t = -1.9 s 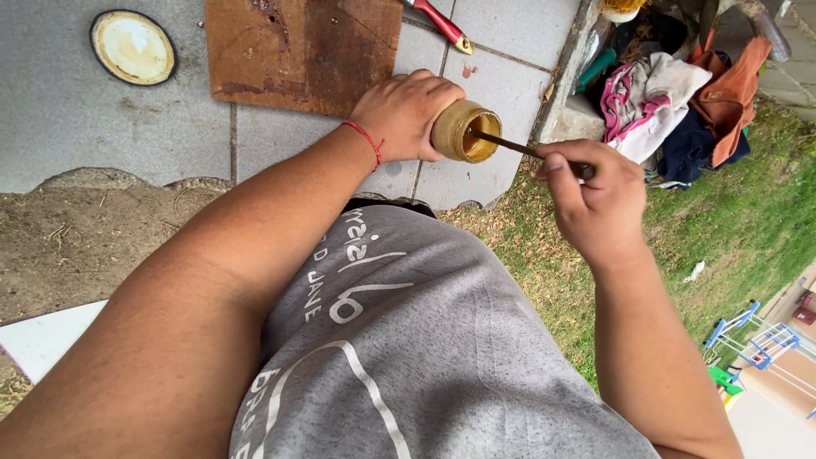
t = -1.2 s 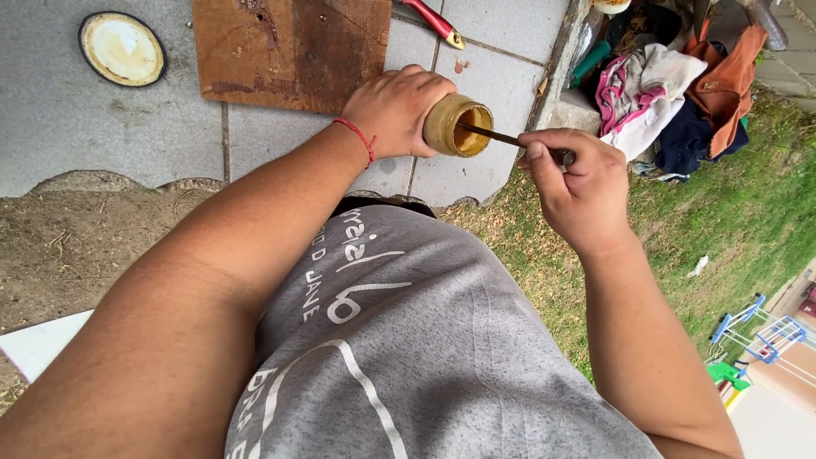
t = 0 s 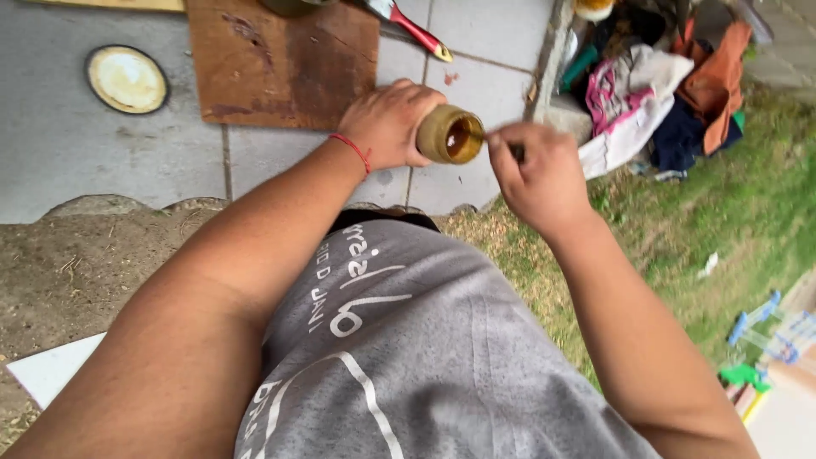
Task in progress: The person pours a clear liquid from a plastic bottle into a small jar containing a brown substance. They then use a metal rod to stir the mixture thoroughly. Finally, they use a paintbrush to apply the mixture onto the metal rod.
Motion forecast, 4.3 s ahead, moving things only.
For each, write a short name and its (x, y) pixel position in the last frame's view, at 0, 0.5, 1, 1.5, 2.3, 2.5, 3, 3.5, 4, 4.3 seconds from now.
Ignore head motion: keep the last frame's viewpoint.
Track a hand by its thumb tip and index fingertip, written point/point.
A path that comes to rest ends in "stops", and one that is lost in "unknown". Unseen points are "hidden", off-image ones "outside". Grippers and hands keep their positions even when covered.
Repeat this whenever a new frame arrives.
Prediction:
small glass jar with brown substance: (449, 135) (457, 139) (457, 133) (447, 139) (475, 128) (486, 125) (470, 117) (480, 120) (485, 123) (478, 121)
long metal rod: (488, 138) (494, 149) (491, 159) (507, 143) (532, 144) (545, 145) (526, 134) (541, 142) (542, 151) (540, 139)
left hand: (435, 172)/(447, 113) (429, 170)/(446, 117) (438, 160)/(453, 101) (457, 157)/(441, 102) (488, 145)/(464, 101) (488, 146)/(469, 102) (482, 147)/(466, 97) (489, 147)/(473, 103) stops
right hand: (489, 144)/(479, 154) (490, 160)/(479, 167) (488, 150)/(480, 152) (502, 145)/(496, 139) (528, 142)/(518, 145) (538, 143)/(525, 144) (530, 140)/(526, 145) (528, 147)/(520, 152) (538, 152)/(527, 148) (539, 147)/(536, 148)

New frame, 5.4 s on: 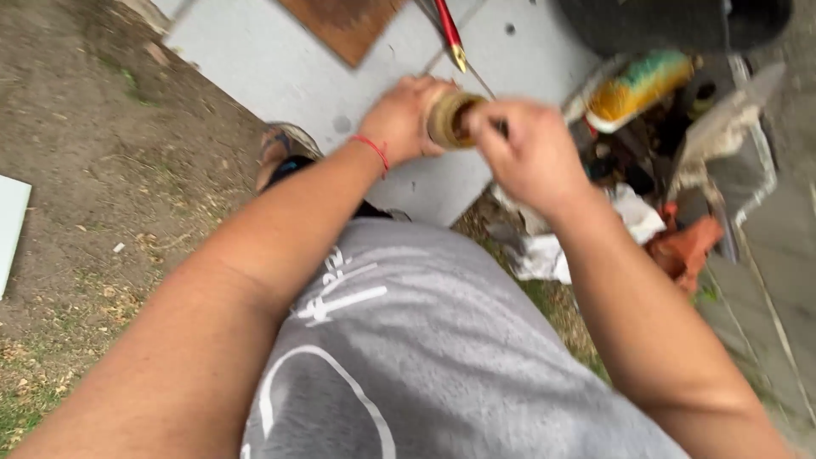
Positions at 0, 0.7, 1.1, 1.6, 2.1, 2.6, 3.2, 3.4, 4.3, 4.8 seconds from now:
long metal rod: (487, 126) (486, 118) (489, 140) (494, 136) (497, 127) (489, 139) (507, 118) (501, 123) (480, 125) (487, 114)
red-handled paintbrush: (447, 23) (447, 23) (447, 23) (447, 23) (447, 23) (447, 23) (447, 23) (447, 23) outside (551, 72)
left hand: (449, 150)/(458, 96) (451, 148)/(457, 94) (448, 152)/(456, 96) (456, 154)/(461, 85) (458, 160)/(458, 88) (449, 149)/(457, 88) (436, 161)/(446, 53) (445, 143)/(463, 57) (482, 129)/(489, 121) (484, 116)/(494, 111)
right hand: (481, 116)/(474, 126) (483, 108)/(473, 116) (483, 121)/(479, 147) (488, 128)/(482, 130) (496, 115)/(483, 121) (486, 127)/(475, 131) (495, 118)/(498, 108) (497, 129)/(496, 120) (436, 25)/(449, 20) (544, 109)/(542, 105)

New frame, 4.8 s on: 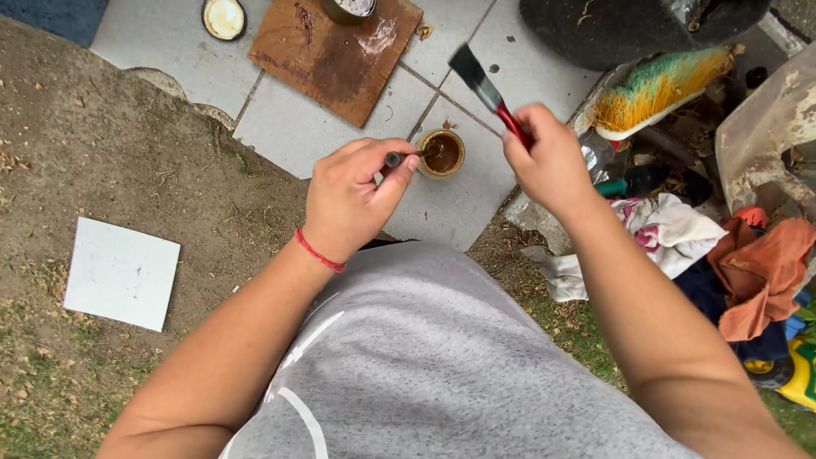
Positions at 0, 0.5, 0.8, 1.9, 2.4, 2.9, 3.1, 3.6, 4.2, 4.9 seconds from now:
long metal rod: (411, 156) (395, 164) (386, 169) (382, 170) (394, 166) (346, 176) (342, 171) (343, 157) (378, 136) (437, 192)
red-handled paintbrush: (498, 108) (450, 178) (457, 180) (474, 200) (452, 186) (478, 182) (488, 172) (530, 151) (615, 152) (570, 217)
left hand: (410, 158)/(415, 153) (391, 164)/(395, 157) (371, 173)/(376, 166) (357, 180)/(357, 173) (348, 182)/(351, 172) (294, 196)/(298, 186) (282, 192)/(286, 182) (268, 174)/(276, 163) (300, 179)/(305, 165) (378, 246)/(395, 246)
right hand: (508, 138)/(507, 135) (465, 201)/(460, 184) (472, 201)/(465, 184) (491, 220)/(483, 202) (463, 207)/(457, 187) (482, 205)/(481, 185) (496, 197)/(494, 177) (533, 175)/(538, 153) (602, 179)/(618, 157) (598, 210)/(596, 195)

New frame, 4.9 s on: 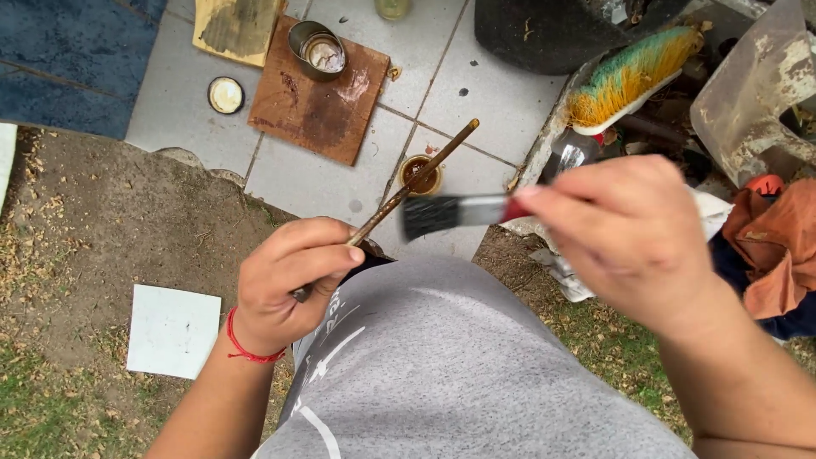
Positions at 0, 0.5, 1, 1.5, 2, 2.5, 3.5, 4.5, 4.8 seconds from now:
long metal rod: (388, 207) (401, 218) (410, 189) (408, 149) (428, 172) (408, 168) (395, 169) (388, 131) (419, 147)
red-handled paintbrush: (497, 209) (586, 121) (506, 162) (504, 233) (577, 122) (535, 118) (610, 115) (544, 151) (449, 181)
left hand: (343, 261)/(356, 258) (339, 275)/(366, 276) (373, 271)/(374, 274) (367, 247)/(371, 255) (372, 263)/(372, 270) (358, 258)/(368, 263) (327, 250)/(319, 256) (308, 228)/(304, 201) (307, 227)/(319, 199)
right hand: (542, 200)/(529, 186) (618, 134)/(613, 115) (542, 175)/(536, 155) (533, 248)/(510, 223) (604, 151)/(589, 129) (564, 146)/(564, 119) (607, 150)/(615, 115) (557, 178)/(553, 152) (472, 193)/(464, 166)

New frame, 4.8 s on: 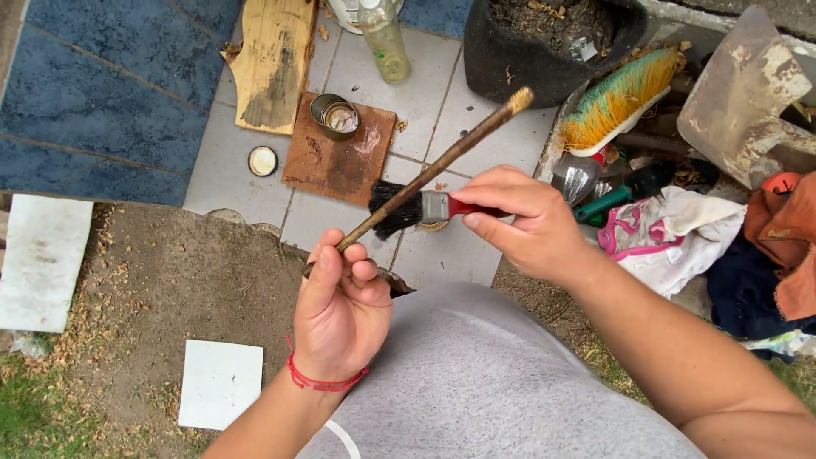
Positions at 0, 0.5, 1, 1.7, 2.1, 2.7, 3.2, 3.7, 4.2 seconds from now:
long metal rod: (418, 182) (410, 200) (373, 197) (368, 222) (349, 197) (377, 163) (361, 153) (222, 113) (237, 61)
red-handled paintbrush: (444, 207) (523, 164) (567, 155) (594, 149) (561, 187) (523, 196) (535, 202) (526, 196) (521, 218)
left hand: (330, 258)/(338, 234) (315, 251)/(334, 233) (288, 253)/(301, 241) (268, 283)/(276, 268) (256, 265)/(261, 250) (344, 211)/(346, 201) (356, 203)/(360, 191) (239, 158)/(238, 147) (263, 112)/(263, 98)
right hand: (466, 215)/(454, 193) (528, 182)/(531, 154) (578, 181)/(568, 153) (607, 175)/(590, 157) (576, 205)/(566, 186) (542, 225)/(535, 209) (543, 236)/(530, 228) (529, 235)/(520, 225) (515, 258)/(508, 247)

